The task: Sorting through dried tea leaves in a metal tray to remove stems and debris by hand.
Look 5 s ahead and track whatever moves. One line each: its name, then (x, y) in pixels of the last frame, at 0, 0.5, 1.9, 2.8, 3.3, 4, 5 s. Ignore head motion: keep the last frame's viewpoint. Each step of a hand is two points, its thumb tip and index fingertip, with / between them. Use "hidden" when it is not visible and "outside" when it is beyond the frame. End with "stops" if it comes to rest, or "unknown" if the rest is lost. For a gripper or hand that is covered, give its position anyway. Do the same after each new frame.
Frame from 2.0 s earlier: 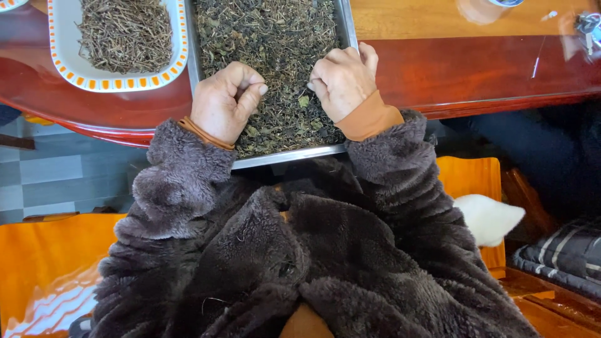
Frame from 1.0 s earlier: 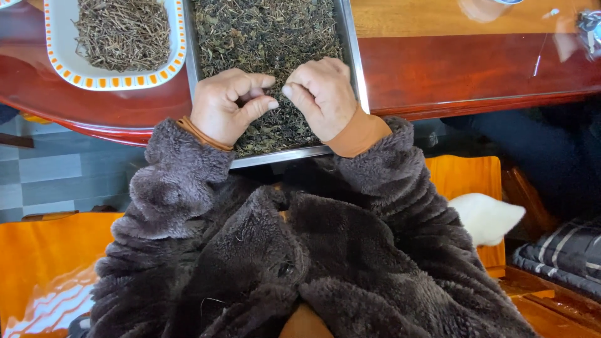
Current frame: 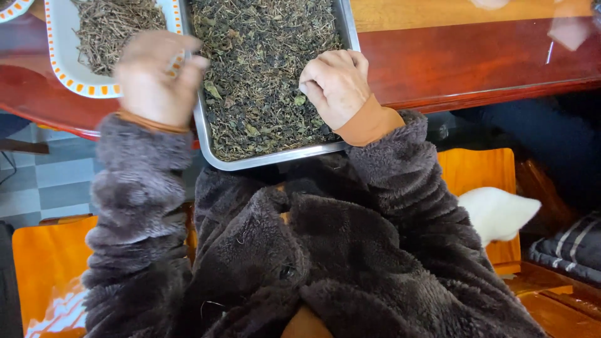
small bunch of tea stems: hidden hidden hidden (274, 102) (261, 100) (259, 103) (244, 99)
left hand: (204, 56)/(196, 46) (289, 98)/(282, 100) (270, 89)/(268, 77) (271, 103)/(270, 101) (260, 103)/(266, 87) (265, 107)/(267, 88) (248, 99)/(257, 78)
right hand: (309, 80)/(307, 92) (291, 83)/(294, 96) (306, 73)/(304, 78) (277, 108)/(282, 106) (293, 103)/(290, 108) (297, 107)/(293, 108) (290, 99)/(292, 104)

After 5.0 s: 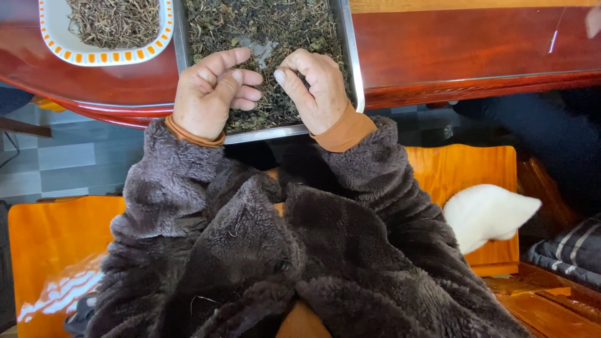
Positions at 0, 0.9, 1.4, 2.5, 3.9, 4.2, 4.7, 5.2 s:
small bunch of tea stems: (235, 73) (252, 79) (262, 82) (271, 86) hidden hidden hidden hidden
left hand: (239, 73)/(248, 52) (269, 106)/(262, 98) (260, 77)/(259, 86) (276, 94)/(273, 60) (245, 80)/(243, 75) (257, 99)/(261, 81) (245, 65)/(239, 74) (219, 53)/(217, 59)
right hand: (278, 70)/(282, 78) (286, 68)/(286, 76) (287, 69)/(289, 76) (277, 79)/(275, 85) (280, 99)/(285, 99) (282, 101)/(284, 94) (285, 91)/(284, 90) (256, 73)/(260, 65)

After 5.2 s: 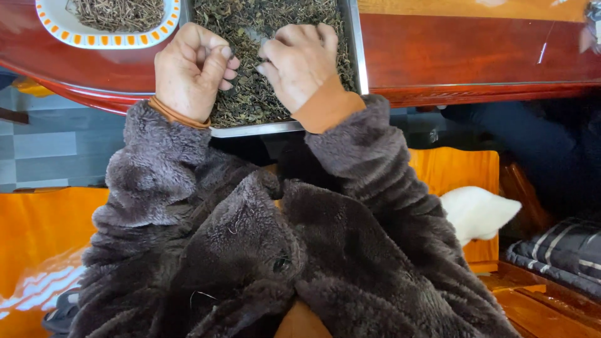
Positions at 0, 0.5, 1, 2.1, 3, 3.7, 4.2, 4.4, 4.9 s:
thin brown tea stem: (228, 53) (231, 53) (260, 93) (274, 74) hidden hidden hidden hidden hidden
left hand: (226, 45)/(224, 50) (228, 52)/(233, 52) (262, 91)/(263, 93) (269, 77)/(271, 76) unknown
right hand: (260, 67)/(264, 60) (259, 64)/(265, 70) (279, 62)/(286, 67) (278, 69)/(278, 65) (260, 89)/(259, 88) (258, 107)/(262, 105) (250, 110)/(255, 94) (255, 101)/(267, 97) (280, 77)/(282, 79)

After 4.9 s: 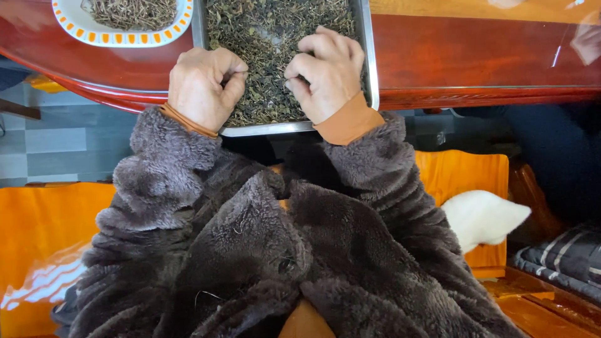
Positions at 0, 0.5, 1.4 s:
left hand: (231, 74)/(245, 79) (233, 68)/(252, 56) (256, 71)/(257, 76)

